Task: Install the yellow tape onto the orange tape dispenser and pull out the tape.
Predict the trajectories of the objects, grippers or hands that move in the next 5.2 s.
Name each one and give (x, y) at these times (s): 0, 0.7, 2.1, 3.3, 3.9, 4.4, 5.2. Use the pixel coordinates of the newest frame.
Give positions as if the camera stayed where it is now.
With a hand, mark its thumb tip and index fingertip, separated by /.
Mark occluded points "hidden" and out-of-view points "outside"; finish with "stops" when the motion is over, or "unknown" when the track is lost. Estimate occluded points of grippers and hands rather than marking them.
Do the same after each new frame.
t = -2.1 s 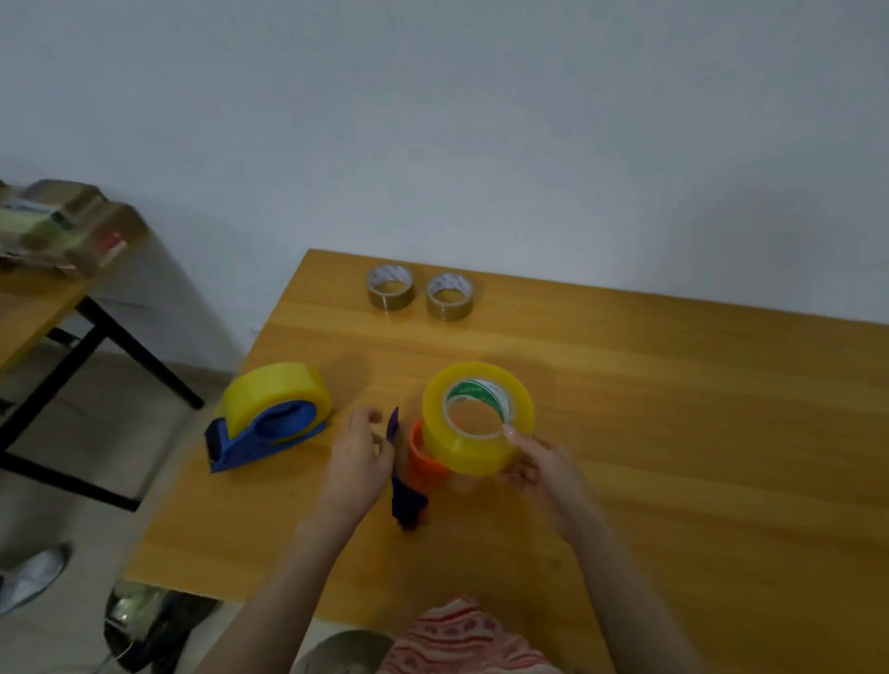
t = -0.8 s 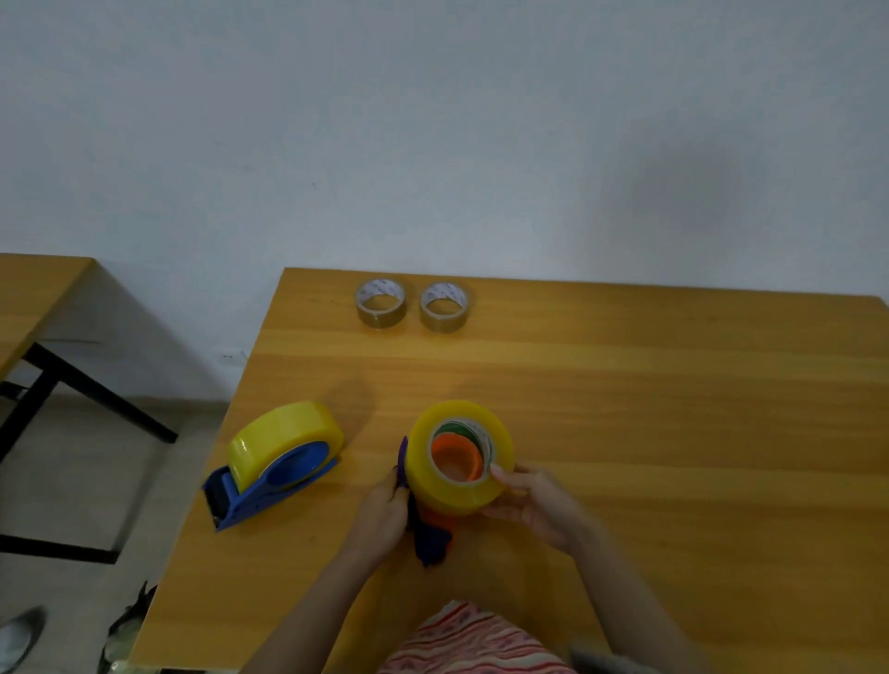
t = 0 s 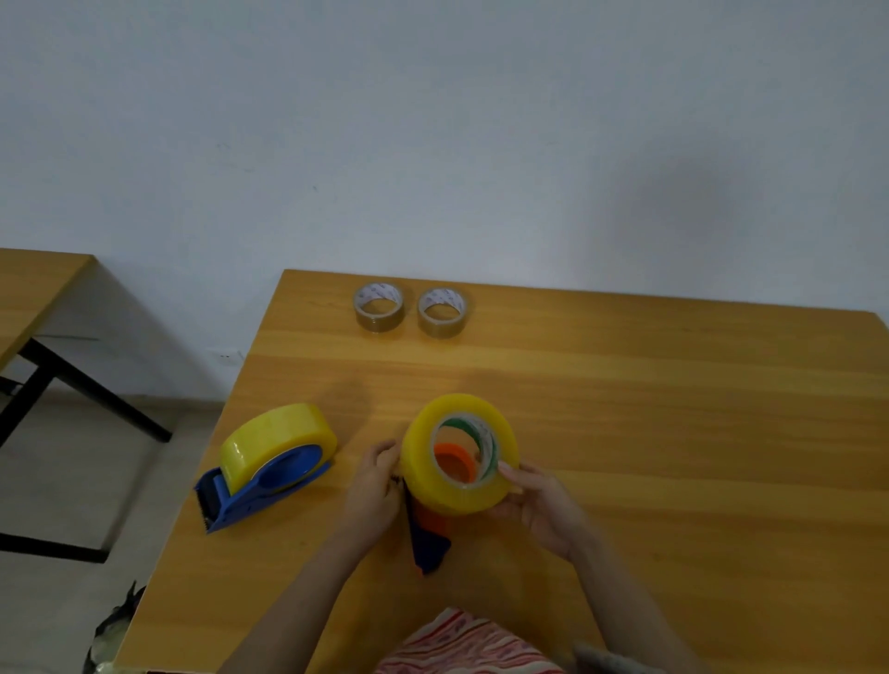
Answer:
yellow tape roll: (460, 453) (448, 461) (451, 476) (445, 462) (463, 465) (458, 469) (451, 469)
orange and navy tape dispenser: (428, 517) (427, 515) (436, 515) (461, 487) (466, 494) stops
left hand: (391, 474)/(408, 434) (384, 456)/(395, 439) (412, 473)/(390, 447) (434, 489)/(408, 486) (430, 508)/(425, 437) (426, 513)/(421, 447) (441, 497)/(425, 451)
right hand: (493, 464)/(476, 452) (476, 466)/(464, 457) (476, 477)/(476, 491) (475, 480)/(457, 416) (500, 440)/(493, 460) (493, 436)/(492, 441) (505, 429)/(506, 440)

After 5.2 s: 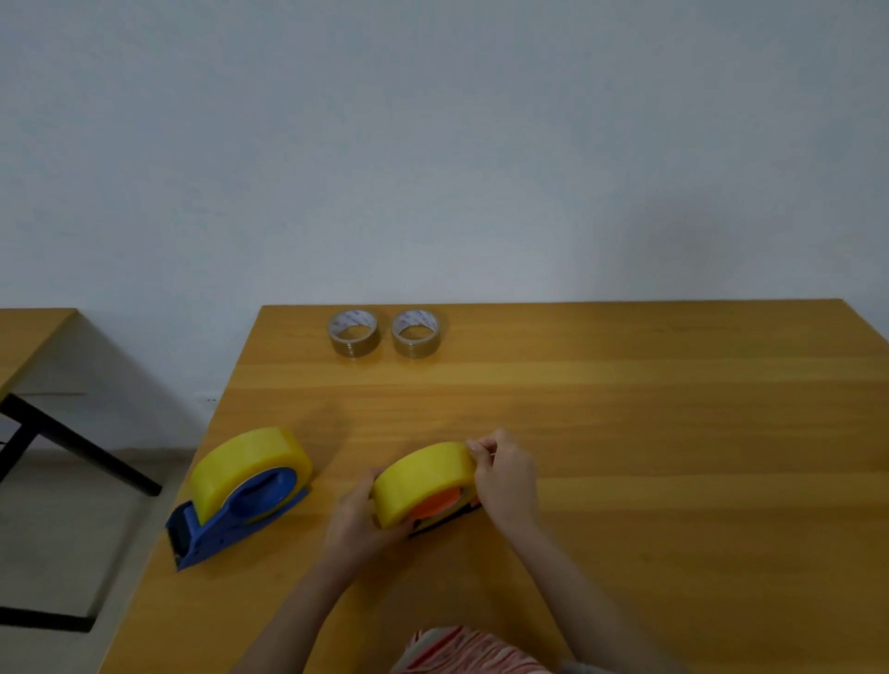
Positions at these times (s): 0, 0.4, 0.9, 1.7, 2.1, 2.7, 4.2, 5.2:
yellow tape roll: (425, 484) (429, 489) (432, 488) (441, 491) (435, 488) (443, 481) stops
orange and navy tape dispenser: (440, 510) (442, 511) (447, 510) (455, 512) (450, 508) (458, 500) (470, 504) (468, 503)
left hand: (416, 514)/(398, 467) (415, 540)/(403, 482) (420, 539)/(389, 478) (418, 540)/(398, 473) (428, 552)/(388, 457) (440, 495)/(424, 457) (441, 505)/(423, 444) (437, 506)/(416, 455)
right hand: (476, 437)/(478, 449) (479, 444)/(482, 458) (482, 446)/(488, 459) (494, 454)/(495, 472) (493, 450)/(495, 467) (498, 441)/(504, 459) (522, 453)/(527, 472) (531, 446)/(531, 456)

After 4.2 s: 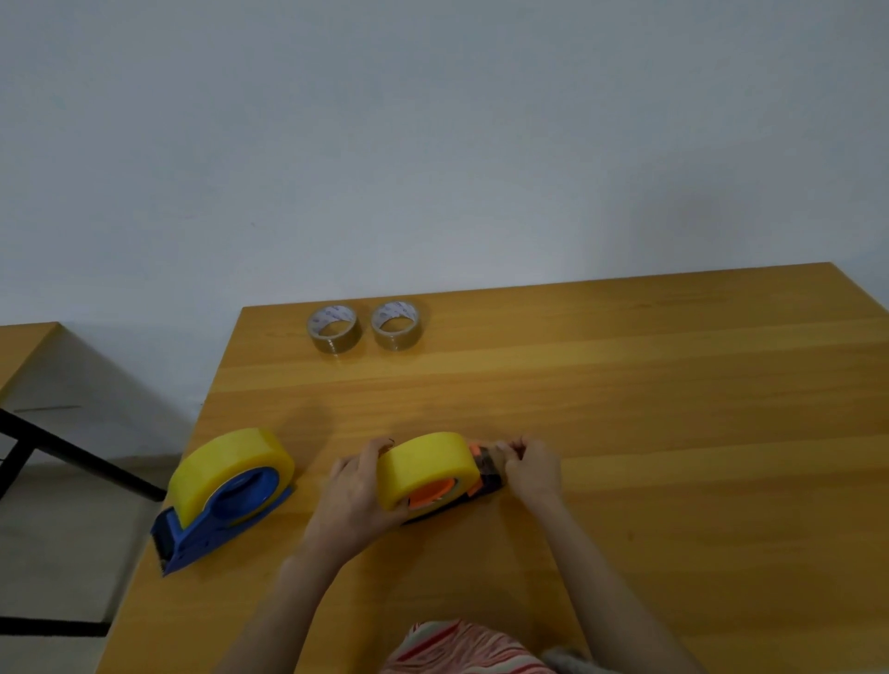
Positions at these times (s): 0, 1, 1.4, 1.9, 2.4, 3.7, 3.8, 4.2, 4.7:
left hand: (417, 496)/(397, 437) (414, 497)/(392, 448) (414, 506)/(386, 457) (425, 521)/(404, 472) (418, 519)/(397, 467) (425, 505)/(401, 459) (430, 505)/(399, 457) (416, 508)/(397, 453) (428, 508)/(404, 441)
right hand: (503, 439)/(507, 457) (510, 432)/(511, 442) (507, 424)/(506, 436) (526, 437)/(528, 449) (540, 431)/(543, 443) (552, 411)/(552, 423) (564, 407)/(560, 418) (566, 420)/(566, 433) (561, 453)/(562, 466)

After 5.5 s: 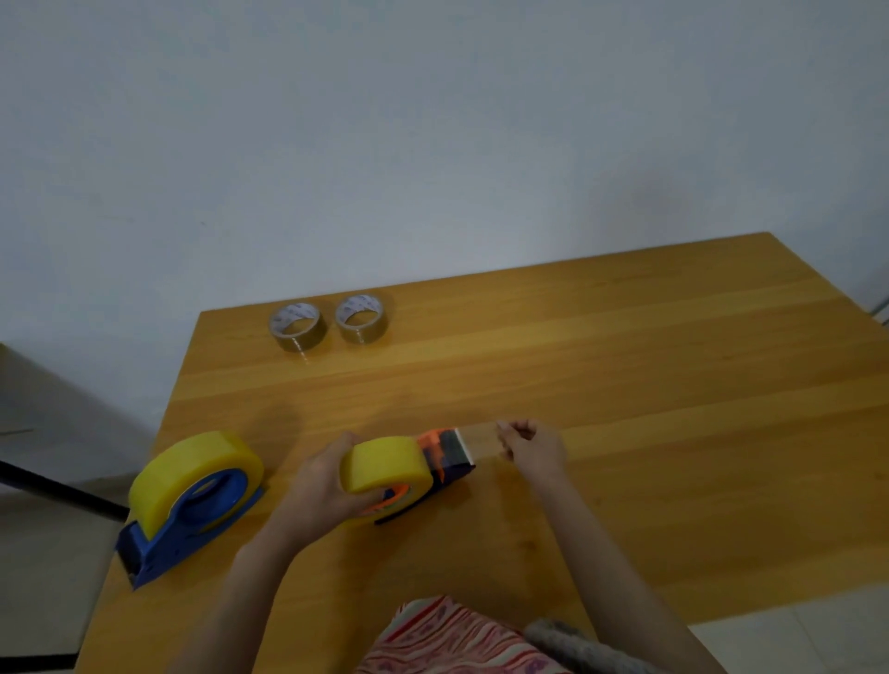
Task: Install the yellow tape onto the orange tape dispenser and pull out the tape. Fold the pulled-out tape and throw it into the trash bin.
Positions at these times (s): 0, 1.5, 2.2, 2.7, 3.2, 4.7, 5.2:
yellow tape roll: (388, 475) (376, 478) (377, 479) (377, 480) (377, 470) (398, 410) (383, 405)
orange and navy tape dispenser: (420, 481) (410, 479) (409, 480) (411, 484) (408, 474) (412, 437) (395, 436)
piece of clear tape: hidden hidden hidden hidden (494, 449) (467, 450) (388, 419)
left hand: (389, 490)/(373, 451) (368, 504)/(362, 452) (370, 504)/(361, 451) (373, 501)/(366, 451) (369, 487)/(358, 436) (414, 367)/(417, 346) (374, 409)/(366, 403)
right hand: (501, 419)/(503, 435) (490, 406)/(490, 414) (461, 445)/(458, 450) (467, 462)/(465, 470) (497, 425)/(495, 443) (484, 426)/(482, 439) (400, 395)/(400, 405)

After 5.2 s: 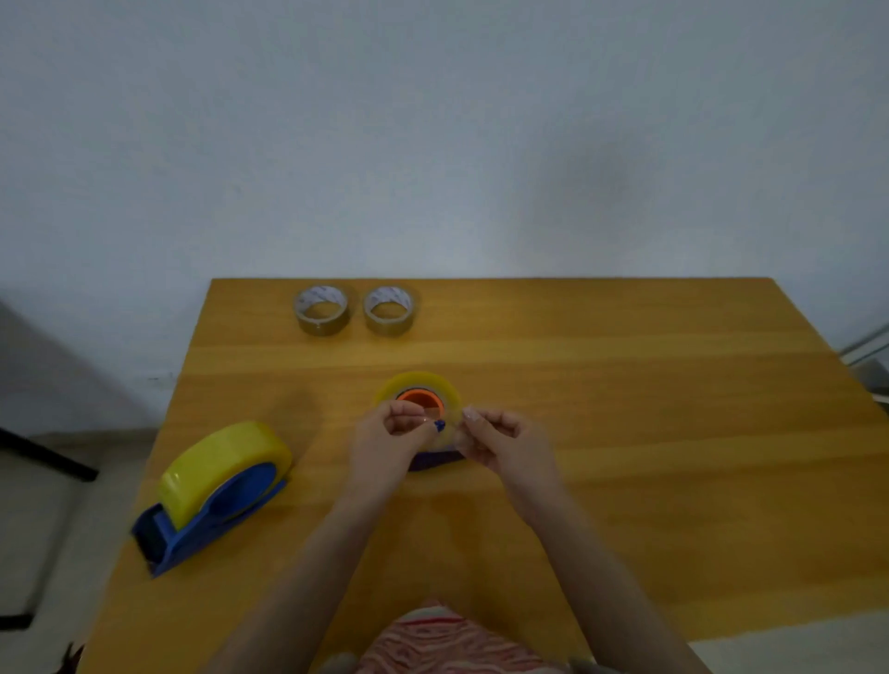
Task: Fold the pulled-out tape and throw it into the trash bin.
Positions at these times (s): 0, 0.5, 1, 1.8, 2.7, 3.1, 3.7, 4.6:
piece of clear tape: (446, 434) (431, 413) (439, 413) (446, 433) (451, 448) (460, 452) (431, 542) (434, 555)
left hand: (434, 422)/(424, 413) (410, 406)/(410, 398) (419, 408)/(421, 393) (432, 421)/(438, 405) (439, 438)/(438, 438) (451, 445)/(454, 430) (419, 533)/(427, 536) (268, 459)/(259, 428)
right hand: (463, 412)/(457, 419) (448, 404)/(444, 400) (447, 401)/(447, 401) (451, 415)/(448, 412) (456, 445)/(449, 427) (462, 445)/(456, 434) (433, 532)/(431, 532) (387, 453)/(385, 469)

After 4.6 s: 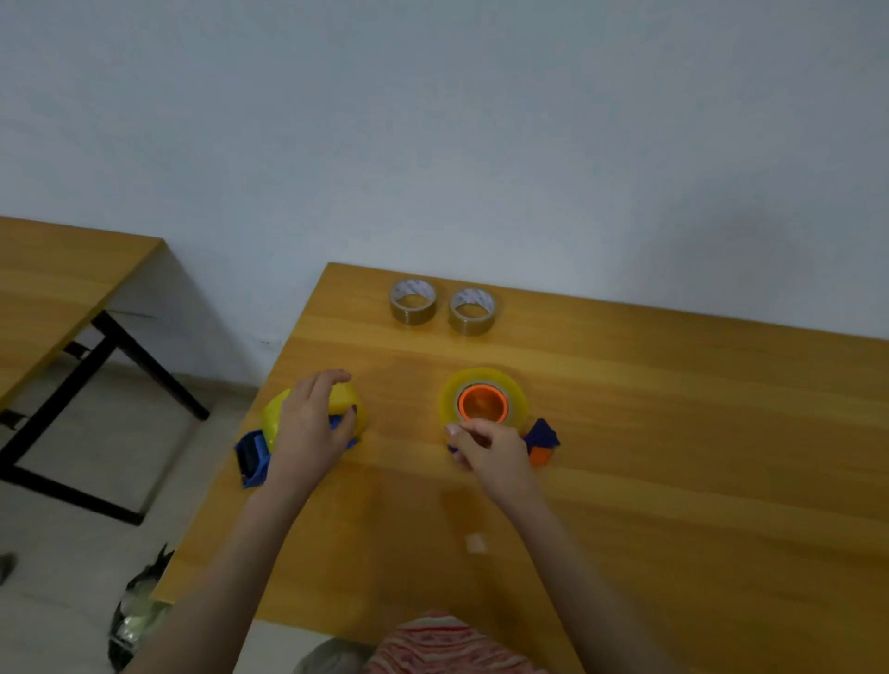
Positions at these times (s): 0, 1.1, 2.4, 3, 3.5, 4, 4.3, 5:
blue dispenser with yellow tape: (299, 427) (323, 446) (318, 437) (324, 440) (332, 433) (339, 426) stops
left hand: (349, 409)/(347, 381) (283, 391)/(324, 415) unknown
right hand: (449, 427)/(445, 442) (300, 414)/(319, 388) (283, 409)/(312, 400) (287, 416)/(310, 421) unknown

